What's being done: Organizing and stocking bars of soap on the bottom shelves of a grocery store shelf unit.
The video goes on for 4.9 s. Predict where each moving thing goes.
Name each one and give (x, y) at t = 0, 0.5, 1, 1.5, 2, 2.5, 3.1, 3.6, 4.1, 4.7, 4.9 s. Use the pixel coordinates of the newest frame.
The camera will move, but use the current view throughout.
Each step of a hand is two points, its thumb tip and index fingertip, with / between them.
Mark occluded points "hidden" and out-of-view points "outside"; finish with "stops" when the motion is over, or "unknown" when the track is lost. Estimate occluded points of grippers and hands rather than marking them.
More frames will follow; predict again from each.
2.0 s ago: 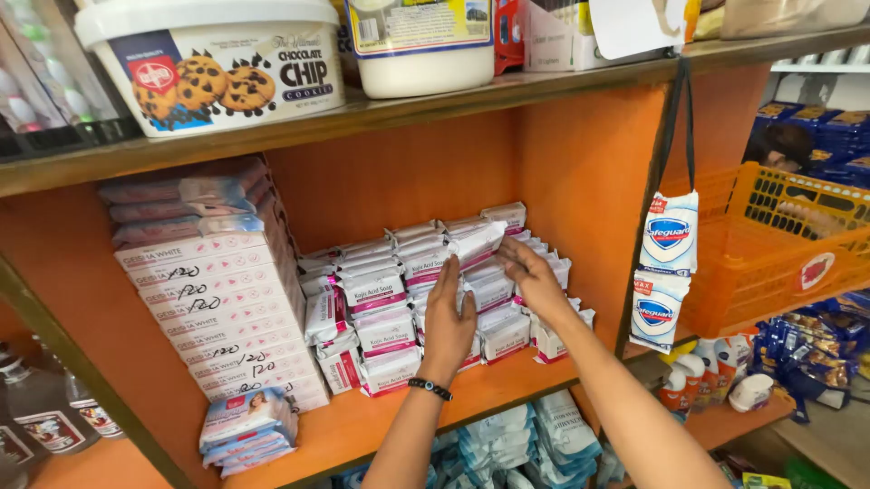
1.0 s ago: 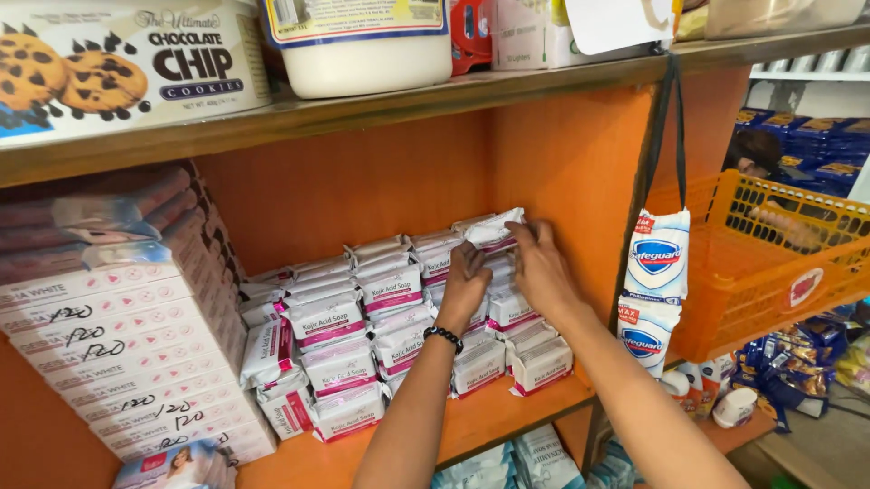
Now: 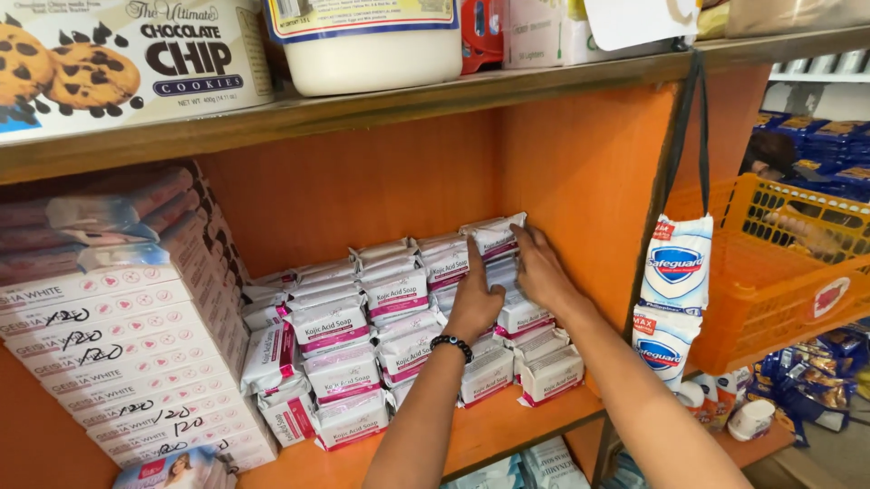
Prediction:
white and pink Kojic Acid soap bar: (496, 235) (497, 240) (490, 237) (493, 240) (488, 259) hidden hidden hidden hidden hidden hidden
left hand: (497, 290)/(464, 237) (497, 290)/(472, 241) (491, 285)/(488, 251) (505, 387)/(498, 345) outside outside outside outside outside outside outside
right hand: (526, 260)/(516, 223) (526, 270)/(504, 234) (503, 270)/(484, 238) (513, 279)/(487, 233) outside outside outside outside outside outside outside

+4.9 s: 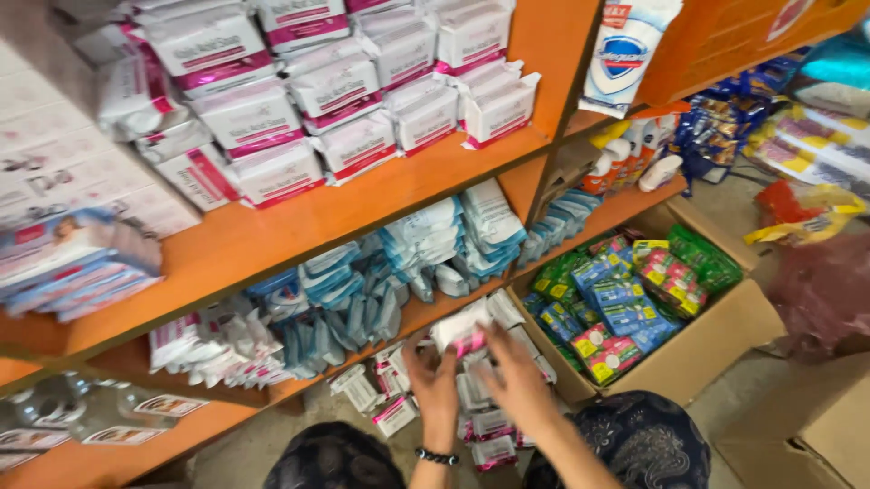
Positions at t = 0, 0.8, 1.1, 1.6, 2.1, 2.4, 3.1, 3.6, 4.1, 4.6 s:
white and pink Kojic Acid soap bar: (462, 330) (442, 286) (453, 285) (442, 284) (447, 284) (446, 287) (458, 295) (467, 306) (477, 304) (446, 287)
left hand: (451, 348)/(426, 332) (417, 305)/(418, 287) (444, 317)/(439, 293) (431, 315)/(412, 281) (429, 311)/(408, 285) (433, 311)/(408, 286) (458, 328)/(451, 294) (467, 336)/(450, 299) (474, 337)/(476, 312) (415, 304)/(418, 306)
right hand: (475, 372)/(479, 326) (480, 308)/(477, 279) (489, 292)/(487, 274) (483, 305)/(484, 287) (495, 288)/(495, 283) (491, 286)/(483, 273) (487, 287)/(478, 272) (484, 289)/(471, 289) (497, 278)/(480, 281) (479, 297)/(484, 281)

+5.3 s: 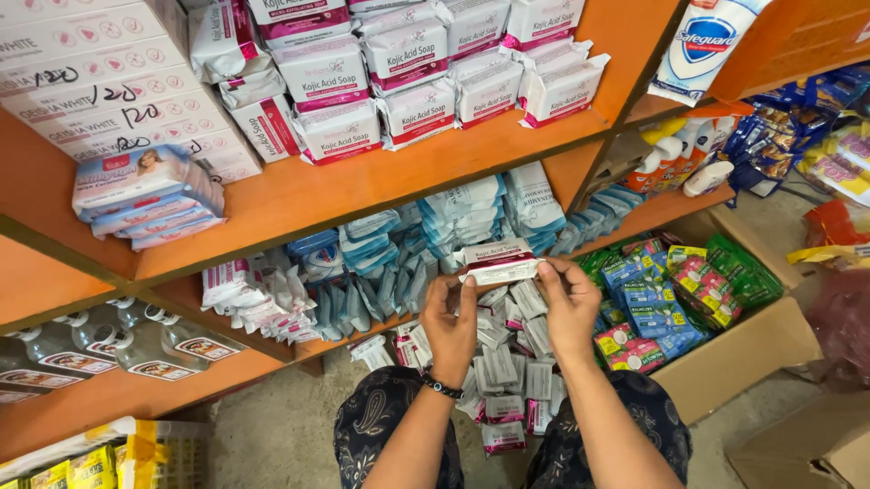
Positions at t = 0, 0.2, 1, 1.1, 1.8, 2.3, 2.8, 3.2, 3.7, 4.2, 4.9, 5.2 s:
white and pink Kojic Acid soap bar: (499, 262) (498, 264) (497, 259) (497, 259) (505, 236) (530, 121) (560, 35) outside outside outside outside outside
left hand: (470, 282)/(465, 284) (470, 281)/(465, 282) (466, 286)/(466, 276) (466, 286)/(462, 271) (475, 256)/(468, 246) (493, 148)/(480, 131) (520, 66)/(508, 53) outside outside outside outside outside
right hand: (544, 267)/(541, 263) (544, 266)/(541, 262) (532, 275)/(529, 267) (532, 274)/(531, 266) (535, 252)/(539, 236) (569, 141)/(570, 135) (599, 61)/(601, 50) outside outside outside outside outside

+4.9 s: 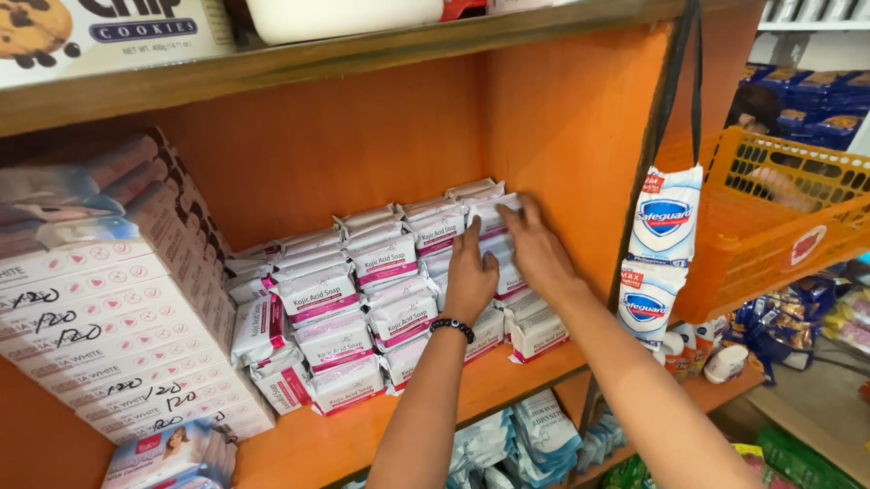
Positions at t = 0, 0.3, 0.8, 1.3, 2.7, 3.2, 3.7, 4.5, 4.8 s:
left hand: (486, 257)/(475, 218) (497, 253)/(481, 226) (499, 259)/(493, 234) (497, 254)/(485, 228) unknown
right hand: (530, 244)/(505, 207) (511, 243)/(488, 205) (500, 236)/(480, 204) (504, 232)/(485, 205) outside outside outside outside outside

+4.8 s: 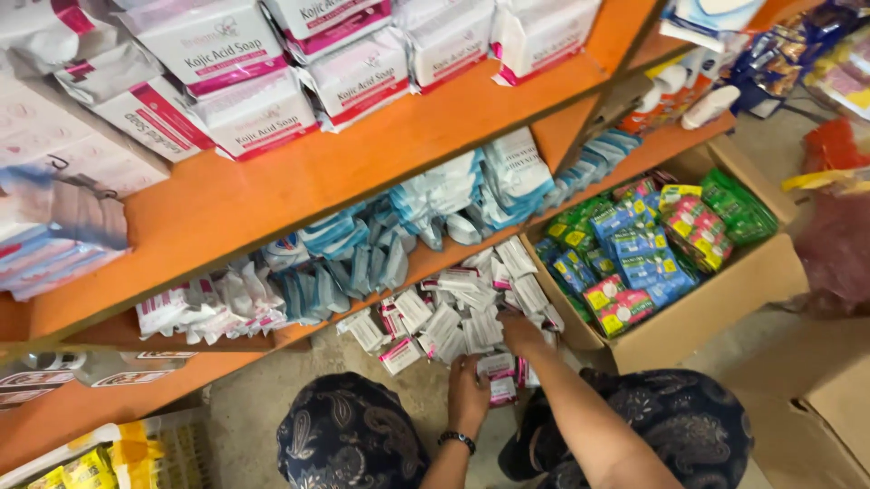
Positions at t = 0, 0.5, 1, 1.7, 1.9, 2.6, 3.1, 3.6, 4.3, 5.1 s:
white and pink Kojic Acid soap bar: hidden (473, 336) (465, 336) (482, 310) (495, 313) (456, 272) (450, 274) (452, 272) (475, 182) outside
left hand: (483, 372)/(479, 354) (479, 379)/(475, 360) (470, 356)/(466, 349) (473, 323)/(462, 311) (478, 324)/(475, 298) (434, 307)/(422, 279) (426, 307)/(417, 279) (423, 298)/(421, 278) (440, 226)/(424, 192) (462, 29)/(452, 5)
right hand: (506, 331)/(496, 318) (480, 318)/(470, 301) (473, 332)/(469, 313) (526, 317)/(510, 299) (517, 309)/(512, 277) (495, 272)/(491, 254) (492, 277)/(486, 255) (493, 276)/(489, 254) (526, 193)/(523, 184) (574, 7)/outside

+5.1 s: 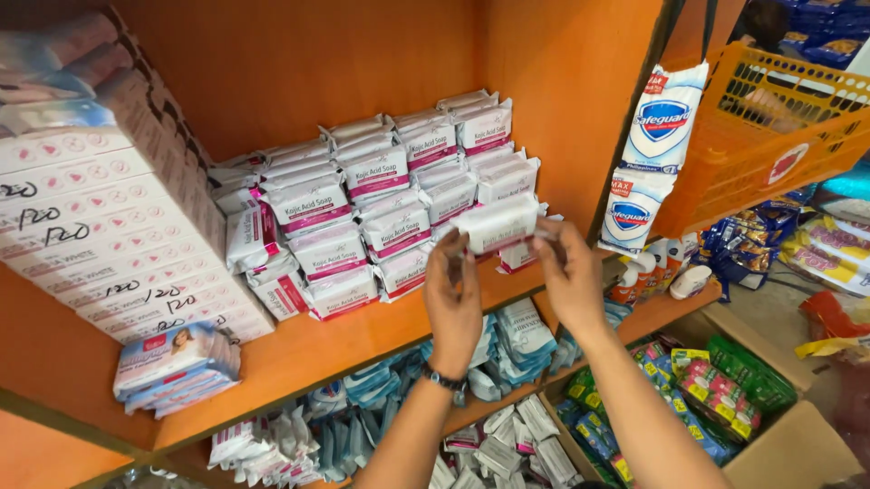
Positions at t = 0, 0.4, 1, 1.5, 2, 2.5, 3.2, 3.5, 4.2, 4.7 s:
white and pink Kojic Acid soap bar: (498, 224) (488, 146) (445, 147) (439, 150) (448, 144) (448, 142) (443, 145) (444, 146) (445, 149) (446, 154)
left hand: (471, 257)/(465, 244) (471, 201)/(455, 160) (437, 191)/(425, 155) (432, 179)/(414, 152) (435, 163)/(443, 123) (421, 155)/(432, 123) (420, 149)/(424, 132) (418, 148)/(421, 143) stops
right hand: (537, 242)/(539, 224) (526, 168)/(530, 142) (479, 164)/(482, 110) (477, 161)/(460, 125) (478, 167)/(463, 128) (487, 181)/(457, 165) (487, 177)/(463, 165) (484, 171)/(464, 164) (471, 169)/(463, 165) (478, 169)/(472, 136)

